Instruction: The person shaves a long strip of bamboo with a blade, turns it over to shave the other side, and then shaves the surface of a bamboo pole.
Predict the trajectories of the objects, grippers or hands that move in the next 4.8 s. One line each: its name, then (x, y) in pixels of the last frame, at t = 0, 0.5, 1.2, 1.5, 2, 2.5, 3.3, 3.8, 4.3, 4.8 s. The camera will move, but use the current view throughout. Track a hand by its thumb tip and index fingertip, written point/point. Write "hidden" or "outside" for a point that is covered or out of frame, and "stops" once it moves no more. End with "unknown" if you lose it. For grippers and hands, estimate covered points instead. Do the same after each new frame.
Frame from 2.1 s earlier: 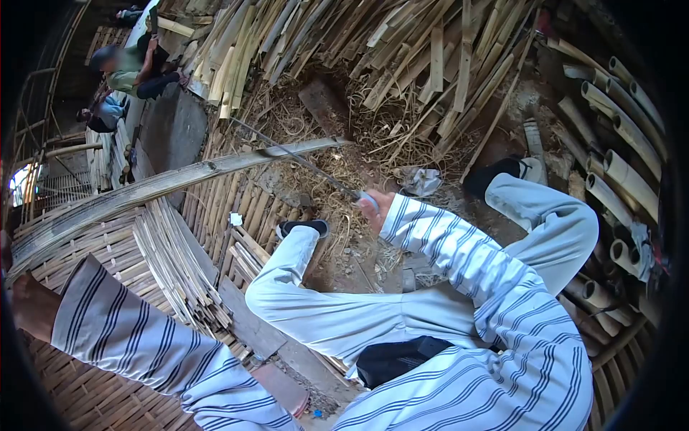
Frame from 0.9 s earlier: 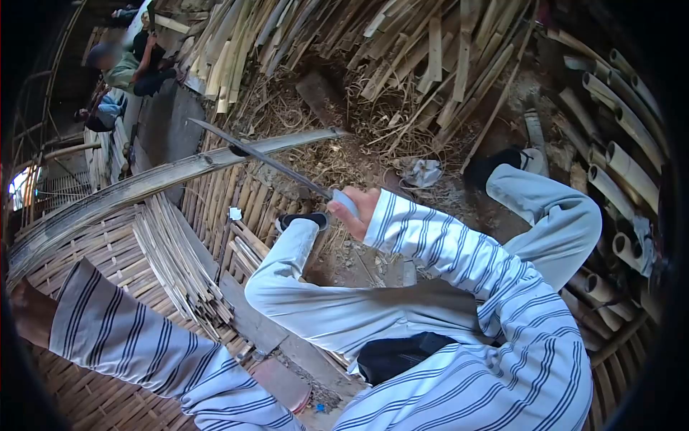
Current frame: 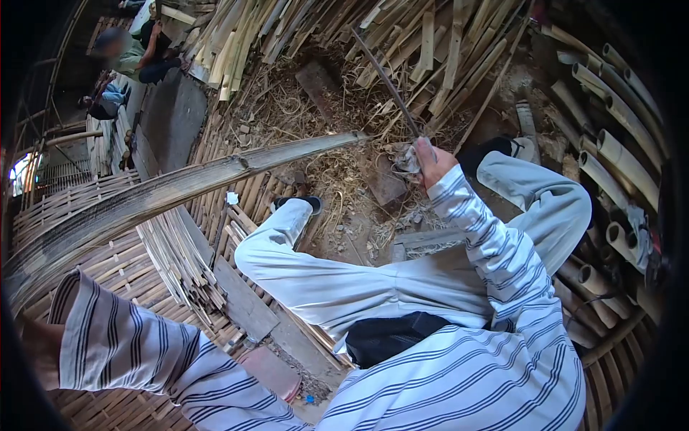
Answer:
long split bamboo strip: (172, 189) (176, 181) (199, 181) (205, 207) (196, 195) (213, 186) (209, 210) (214, 208) (220, 206) (210, 215)
machete with pale blue handle: (394, 95) (400, 109) (375, 152) (374, 167) (383, 170) (346, 165) (348, 152) (343, 153) (342, 163) (327, 168)
right hand: (421, 140)/(421, 169) (424, 150)/(425, 177) (390, 181)/(398, 197) (389, 187)/(401, 200) (398, 191)/(406, 199) (373, 193)/(386, 203) (365, 177)/(376, 190) (367, 175)/(375, 189) (359, 190)/(361, 185) (360, 192)/(368, 199)

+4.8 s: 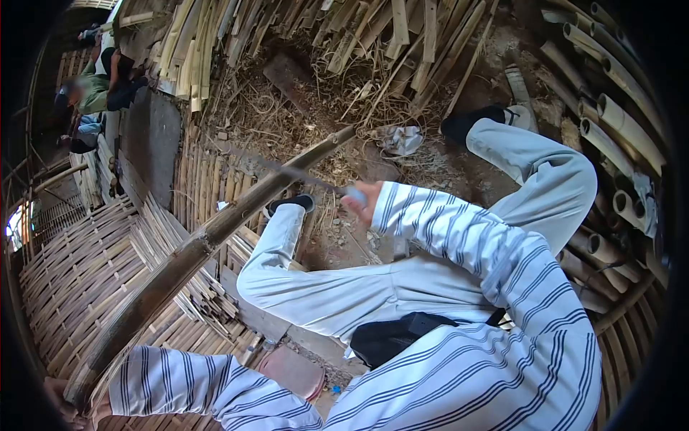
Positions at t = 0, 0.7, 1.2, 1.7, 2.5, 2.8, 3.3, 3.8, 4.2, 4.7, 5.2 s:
long split bamboo strip: (194, 254) (192, 261) (196, 264) (194, 265) (158, 243) (162, 241) (170, 250) (180, 252) (187, 253) (188, 248) (188, 247)
machete with pale blue handle: (307, 178) (358, 145) (360, 148) (356, 154) (359, 116) (349, 119) (316, 186) (318, 177) (345, 154) (356, 153) (365, 150)
right hand: (347, 199)/(358, 203) (372, 162)/(386, 170) (375, 167)/(389, 166) (373, 177)/(385, 177) (379, 153)/(392, 163) (392, 182)/(400, 173) (348, 219)/(357, 222) (346, 203)/(350, 207) (364, 173)/(378, 190) (371, 169)/(389, 180) (380, 170)/(399, 178)

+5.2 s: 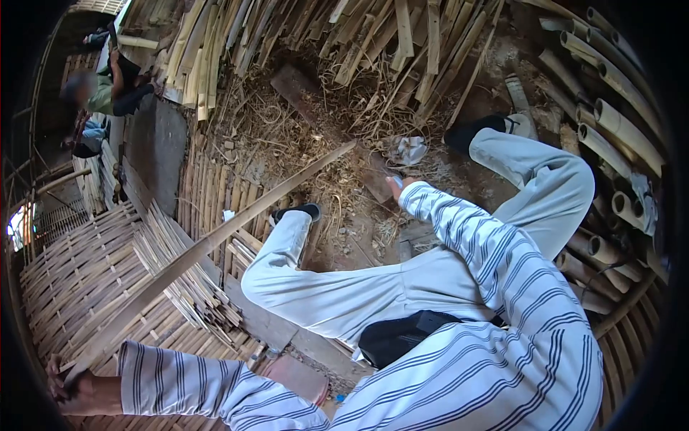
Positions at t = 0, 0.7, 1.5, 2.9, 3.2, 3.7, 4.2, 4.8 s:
long split bamboo strip: (199, 251) (193, 259) (180, 240) (196, 257) (198, 252) stops
machete with pale blue handle: (372, 159) (341, 170) (323, 172) (326, 175) (297, 199) (308, 185) (328, 168) (328, 170)
right hand: (387, 178)/(405, 186) (363, 195)/(382, 202) (352, 216)/(370, 206) (354, 202)/(368, 210) (338, 233)/(355, 229) (342, 219)/(358, 221) (350, 199)/(363, 207) (356, 199)/(375, 202)

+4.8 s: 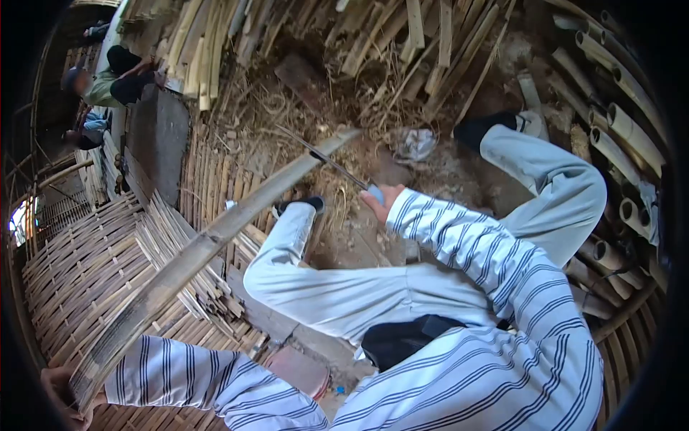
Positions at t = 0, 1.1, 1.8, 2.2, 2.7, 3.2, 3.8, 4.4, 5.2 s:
long split bamboo strip: (200, 250) (197, 244) (195, 248) (197, 247) (196, 240) (189, 232) (191, 225) (198, 249) (202, 248)
machete with pale blue handle: (334, 165) (366, 162) (371, 160) (380, 167) (394, 166) (352, 165) (356, 165) (362, 155) (364, 152)
right hand: (363, 195)/(382, 198) (391, 188)/(412, 194) (392, 180)/(413, 189) (394, 190)/(413, 197) (401, 189)/(410, 207) (365, 194)/(374, 197) (378, 182)/(393, 189) (376, 177)/(393, 184) (377, 174)/(393, 180)

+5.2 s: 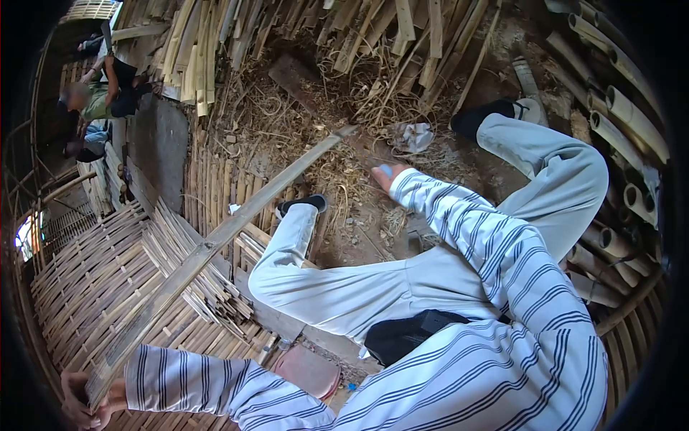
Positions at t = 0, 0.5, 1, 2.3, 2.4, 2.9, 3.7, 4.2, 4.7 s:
long split bamboo strip: (205, 252) (190, 241) (180, 238) (103, 334) (104, 334) (110, 419) outside (286, 13) (241, 237)
machete with pale blue handle: (361, 149) (351, 159) (345, 153) hidden hidden (87, 48) hidden hidden (420, 105)

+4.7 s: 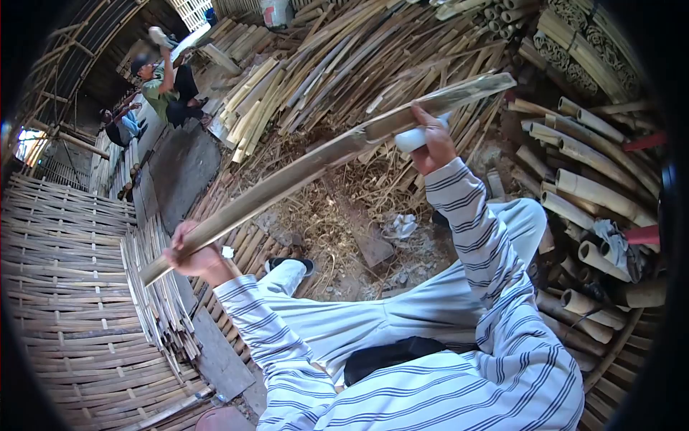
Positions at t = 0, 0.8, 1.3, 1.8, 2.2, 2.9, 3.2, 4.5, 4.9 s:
long split bamboo strip: (328, 156) (232, 171) (254, 154) (254, 139) (252, 139) (271, 135) (280, 136) (288, 161) (306, 155)
machete with pale blue handle: (415, 137) (389, 198) (370, 176) (334, 176) (336, 191) (330, 181) (334, 179) (334, 191) (328, 193)
left hand: (160, 250)/(170, 247) (144, 148)/(155, 174) (190, 118)/(196, 140) (200, 102)/(210, 122) (198, 105)/(209, 127) (216, 101)/(227, 118) (223, 100)/(233, 119) (220, 136)/(213, 150) (257, 128)/(250, 143)
right hand: (417, 104)/(410, 104) (382, 215)/(387, 227) (377, 207)/(383, 217) (364, 212)/(367, 215) (364, 220)/(367, 223) (352, 207)/(363, 218) (354, 203)/(362, 217) (356, 225)/(368, 230) (356, 225)/(370, 231)

